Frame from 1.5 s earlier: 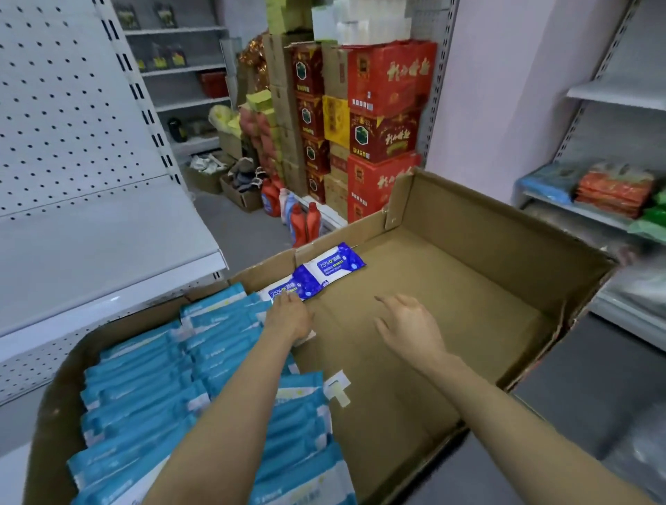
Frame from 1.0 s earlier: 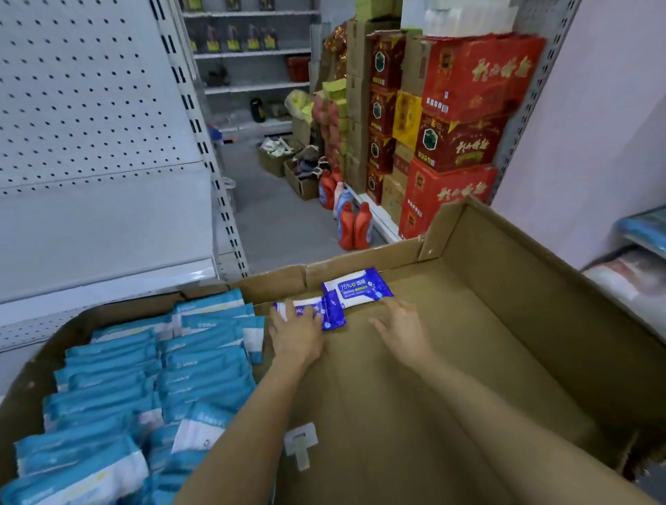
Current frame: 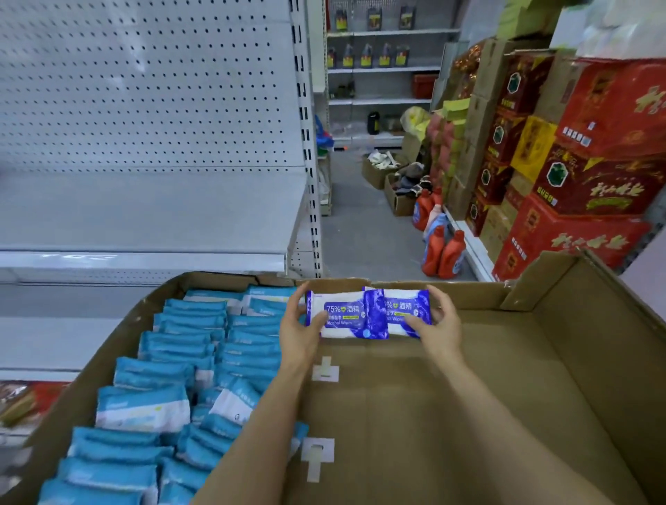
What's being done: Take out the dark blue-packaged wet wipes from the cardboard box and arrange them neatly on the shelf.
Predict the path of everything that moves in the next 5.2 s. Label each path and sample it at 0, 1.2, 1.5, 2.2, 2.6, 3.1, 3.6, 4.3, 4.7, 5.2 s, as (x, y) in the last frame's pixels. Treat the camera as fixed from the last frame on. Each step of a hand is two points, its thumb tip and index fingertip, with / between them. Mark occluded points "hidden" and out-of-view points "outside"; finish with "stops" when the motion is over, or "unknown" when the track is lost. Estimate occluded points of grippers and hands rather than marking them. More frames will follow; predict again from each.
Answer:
dark blue alcohol wipes pack: (346, 314) outside outside outside outside outside hidden hidden hidden hidden
dark blue alcohol wipes pack: (402, 311) outside outside outside outside outside outside outside outside outside
left hand: (325, 311)/(310, 284) outside outside outside outside outside outside outside outside outside
right hand: (405, 320)/(423, 289) outside outside outside outside outside outside outside outside outside

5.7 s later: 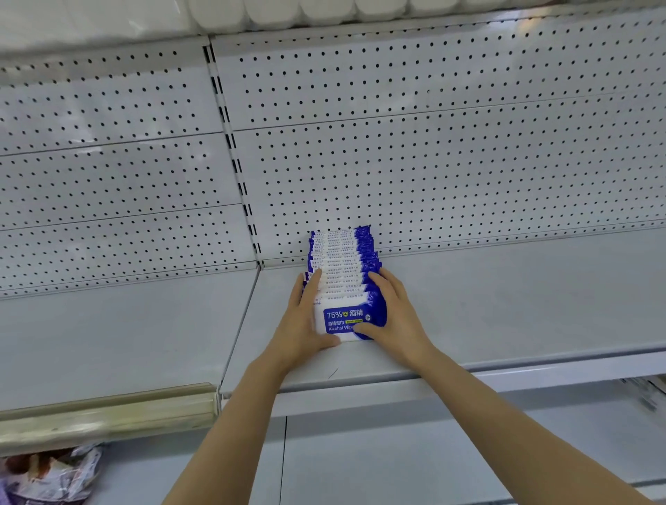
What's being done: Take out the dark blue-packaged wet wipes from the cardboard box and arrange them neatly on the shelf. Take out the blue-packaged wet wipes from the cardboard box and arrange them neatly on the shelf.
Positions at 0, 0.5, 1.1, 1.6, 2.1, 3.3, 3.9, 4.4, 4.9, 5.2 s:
left hand: (340, 335)/(316, 268) (336, 340)/(325, 265) (329, 331)/(328, 274) (335, 334)/(329, 272) (337, 337)/(329, 273) (628, 477)/(625, 437) outside outside outside outside
right hand: (355, 324)/(372, 271) (358, 330)/(367, 276) (358, 335)/(362, 285) (367, 339)/(372, 282) (366, 337)/(372, 282) outside outside outside outside outside

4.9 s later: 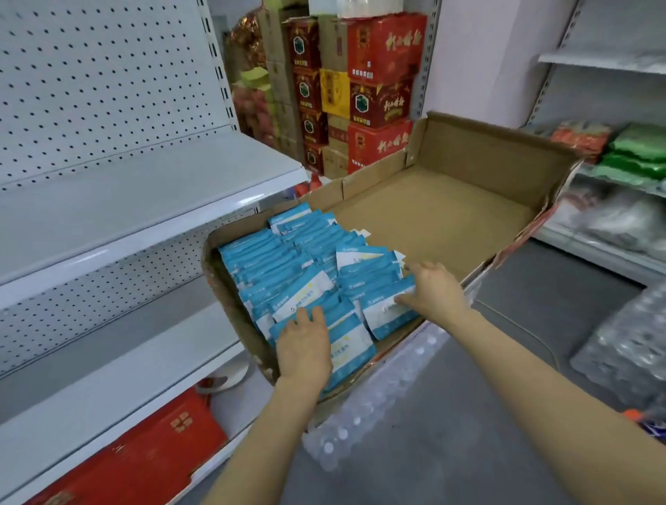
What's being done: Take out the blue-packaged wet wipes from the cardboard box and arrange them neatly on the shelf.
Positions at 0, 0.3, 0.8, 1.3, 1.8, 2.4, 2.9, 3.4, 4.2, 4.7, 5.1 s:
light blue wet wipes pack: (347, 345) (345, 351) (282, 311) (34, 331) outside outside outside outside outside outside outside
light blue wet wipes pack: (389, 309) (385, 312) (360, 279) (188, 284) outside outside outside outside outside stops
left hand: (318, 349)/(313, 316) (326, 357)/(312, 338) (269, 316)/(248, 307) (26, 334)/outside outside outside outside outside outside outside outside
right hand: (397, 296)/(407, 270) (397, 314)/(403, 278) (376, 273)/(377, 255) (202, 276)/(199, 249) outside outside outside outside outside outside outside

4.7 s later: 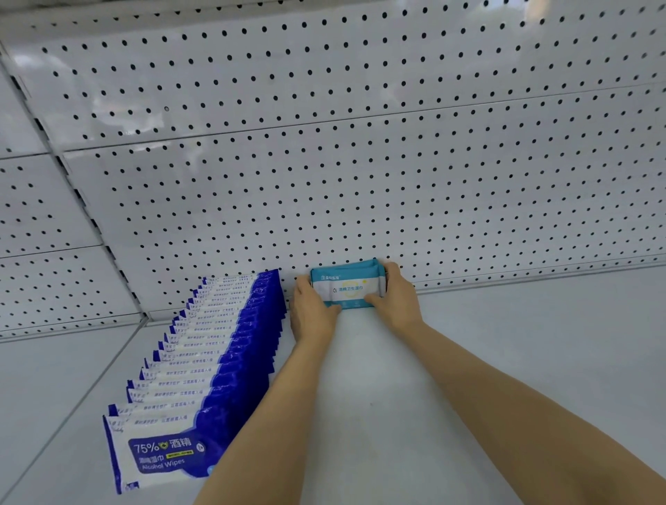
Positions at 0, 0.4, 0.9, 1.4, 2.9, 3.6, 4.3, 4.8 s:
left hand: (339, 304)/(315, 285) (341, 306)/(311, 283) (340, 311)/(300, 283) (433, 346)/(408, 318) unknown
right hand: (371, 296)/(378, 266) (370, 297)/(381, 276) (389, 296)/(400, 276) (478, 345)/(475, 321) unknown

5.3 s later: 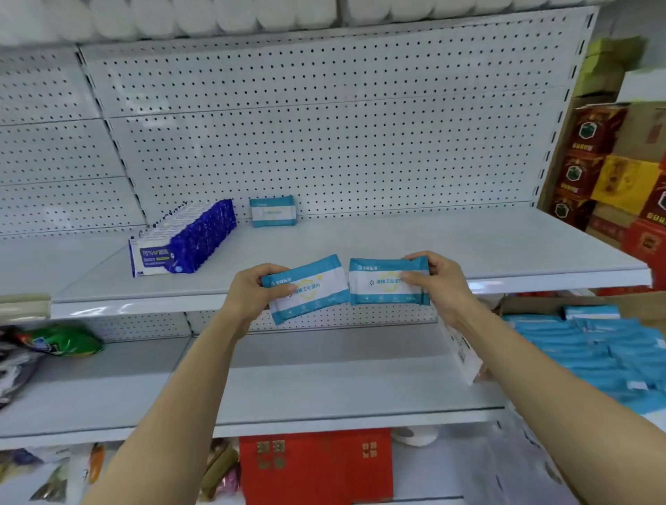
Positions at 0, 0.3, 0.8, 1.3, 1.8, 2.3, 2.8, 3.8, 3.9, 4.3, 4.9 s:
light blue wet wipes pack: (306, 288) (293, 258) (282, 233) (281, 231) (299, 226) (323, 218) (325, 212) stops
light blue wet wipes pack: (388, 281) (361, 247) (333, 220) (325, 208) (325, 207) (324, 194) (324, 194) hidden hidden hidden hidden
left hand: (295, 285)/(292, 274) (283, 253)/(280, 244) (274, 230)/(272, 221) (273, 228)/(272, 219) (293, 222)/(291, 214) (316, 215)/(314, 205) (311, 227)/(315, 202) (321, 222)/(314, 210) (329, 220)/(322, 209) (372, 243)/(365, 235) (547, 354)/(543, 342)
right hand: (401, 276)/(403, 262) (370, 243)/(372, 233) (343, 221)/(345, 210) (335, 208)/(337, 199) (336, 205)/(346, 196) (333, 220)/(335, 206) (340, 213)/(344, 209) (352, 217)/(357, 208) (357, 218)/(362, 208) (403, 239)/(403, 232) (578, 335)/(578, 322)

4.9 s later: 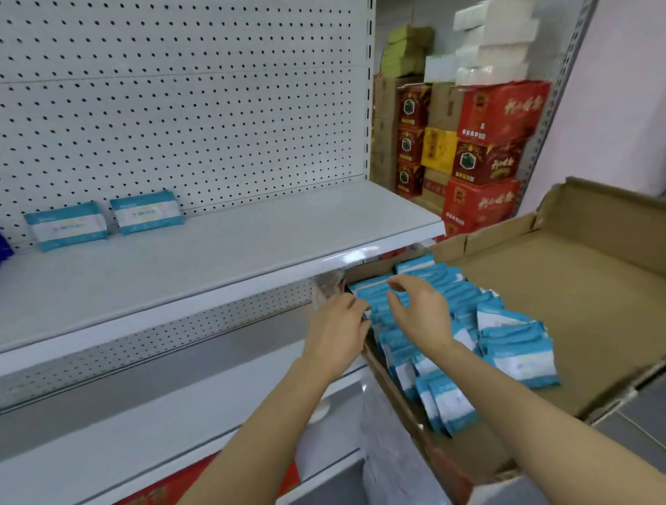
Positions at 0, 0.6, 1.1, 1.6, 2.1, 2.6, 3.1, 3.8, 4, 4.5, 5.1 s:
light blue wet wipes pack: hidden (452, 349) (454, 348) (432, 339) (263, 320) (65, 352) (15, 307) (64, 242) (67, 234) (83, 234) (83, 228)
light blue wet wipes pack: (523, 363) (523, 363) (531, 371) (513, 321) (361, 294) (200, 307) (138, 269) (146, 223) (142, 221) stops
left hand: (368, 317)/(366, 307) (460, 396)/(435, 363) (466, 400)/(445, 364) (423, 337)/(410, 324) (246, 317)/(235, 299) (36, 350)/(29, 333) outside (47, 234)/(43, 224) (51, 227)/(48, 218) (77, 238)/(62, 217) (86, 240)/(63, 211)
right hand: (390, 292)/(390, 281) (497, 338)/(503, 331) (523, 379)/(528, 355) (517, 326)/(518, 307) (370, 293)/(369, 273) (217, 298)/(210, 283) (152, 259)/(148, 248) (154, 216)/(151, 208) (151, 216)/(147, 206) (151, 207)/(146, 201) (156, 228)/(147, 200)

